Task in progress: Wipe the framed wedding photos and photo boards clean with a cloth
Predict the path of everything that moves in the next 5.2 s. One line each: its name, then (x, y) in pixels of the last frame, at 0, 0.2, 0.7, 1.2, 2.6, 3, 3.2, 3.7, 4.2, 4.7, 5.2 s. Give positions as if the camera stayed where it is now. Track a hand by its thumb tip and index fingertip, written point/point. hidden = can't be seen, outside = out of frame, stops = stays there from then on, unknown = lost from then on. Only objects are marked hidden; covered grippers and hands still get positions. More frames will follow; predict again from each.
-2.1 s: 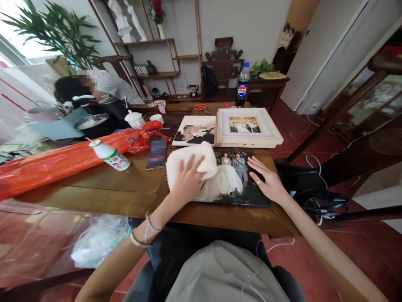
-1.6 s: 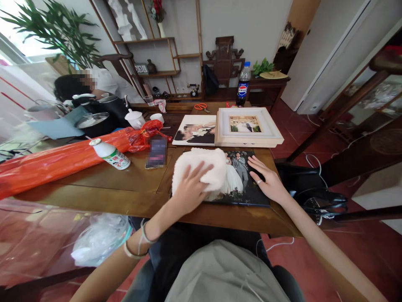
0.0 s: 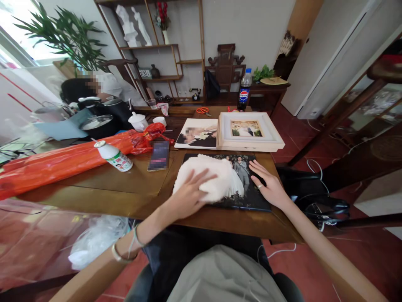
white fluffy cloth: (202, 179) (190, 162) (188, 189) (214, 188) (230, 201) (209, 176) (228, 202) (210, 177) (216, 176) (226, 183) (238, 162)
left hand: (205, 198)/(207, 201) (197, 176)/(198, 177) (189, 211)/(187, 217) (219, 205)/(218, 204) (239, 226)/(236, 222) (222, 194)/(223, 192) (237, 228)/(234, 225) (225, 194)/(224, 192) (235, 193)/(234, 188) (242, 201)/(240, 198) (260, 165)/(255, 168)
right hand: (251, 176)/(246, 165) (251, 176)/(246, 165) (251, 177)/(245, 166) (251, 176)/(245, 165) (254, 183)/(243, 173) stops

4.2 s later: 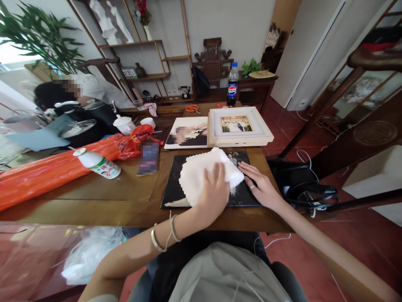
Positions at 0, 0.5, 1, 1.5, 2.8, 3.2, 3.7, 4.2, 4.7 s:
white fluffy cloth: (209, 174) (219, 181) (229, 159) (190, 160) (207, 199) (179, 171) (193, 167) (185, 190) (177, 160)
left hand: (228, 190)/(227, 185) (236, 198)/(234, 194) (251, 160)/(247, 163) (204, 167)/(200, 170) (214, 228)/(213, 229) (193, 187)/(192, 188) (203, 182)/(203, 181) (197, 215)/(192, 219) (190, 173)/(189, 173)

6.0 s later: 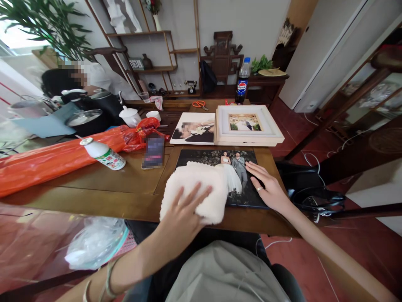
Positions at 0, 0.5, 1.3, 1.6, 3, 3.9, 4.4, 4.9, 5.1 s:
white fluffy cloth: (195, 193) (187, 157) (192, 155) (191, 158) (215, 199) (218, 173) (221, 182) (220, 158) (220, 163)
left hand: (206, 220)/(202, 221) (199, 172)/(198, 173) (203, 165)/(200, 167) (202, 169)/(197, 170) (223, 229)/(218, 227) (232, 195)/(227, 193) (237, 207)/(231, 203) (234, 168)/(230, 166) (235, 177)/(232, 175)

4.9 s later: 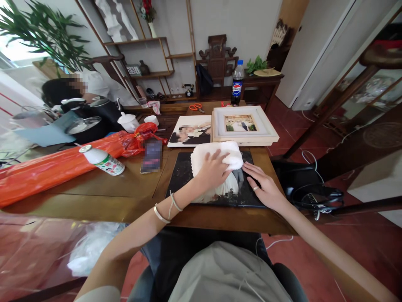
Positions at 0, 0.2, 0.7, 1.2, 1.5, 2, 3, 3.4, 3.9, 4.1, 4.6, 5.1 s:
white fluffy cloth: (216, 159) (217, 164) (224, 193) (228, 201) (218, 168) (227, 156) (190, 174) (188, 165) (191, 173) (194, 203) (189, 157) (190, 196)
left hand: (230, 168)/(227, 167) (232, 177)/(229, 175) (244, 209)/(240, 199) (246, 228)/(242, 216) (231, 182)/(230, 181) (237, 162)/(237, 166) (195, 190)/(195, 189) (193, 181)/(195, 179) (194, 192)/(195, 193) (200, 227)/(197, 229) (194, 170)/(190, 172) (193, 221)/(192, 225)

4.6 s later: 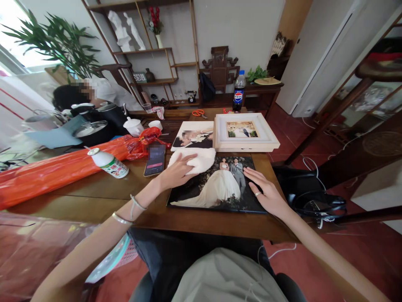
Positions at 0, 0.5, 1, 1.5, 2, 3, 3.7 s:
white fluffy cloth: (192, 162) (193, 200) (190, 166) (191, 177) (193, 189) (214, 199) (219, 182)
left hand: (196, 174)/(193, 176) (195, 226)/(194, 230) (193, 179)/(190, 182) (195, 198)/(193, 201) (195, 211)/(195, 215) (222, 226)/(220, 225) (231, 203)/(229, 201)

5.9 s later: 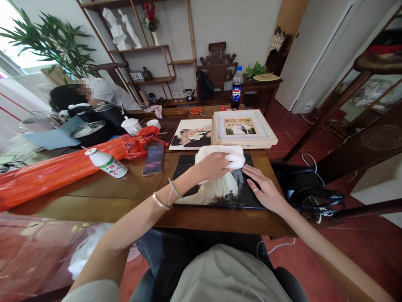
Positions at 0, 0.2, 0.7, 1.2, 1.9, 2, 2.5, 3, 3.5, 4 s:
white fluffy cloth: (220, 159) (201, 159) (189, 158) (192, 177) (190, 158) (190, 160) (188, 207) (187, 160) (207, 210) (207, 166)
left hand: (233, 167)/(227, 168) (209, 170)/(203, 172) (198, 172)/(195, 170) (189, 195)/(197, 196) (196, 170)/(196, 167) (194, 172)/(196, 172) (194, 237)/(199, 231) (191, 172)/(195, 170) (215, 240)/(216, 234) (217, 175)/(220, 170)

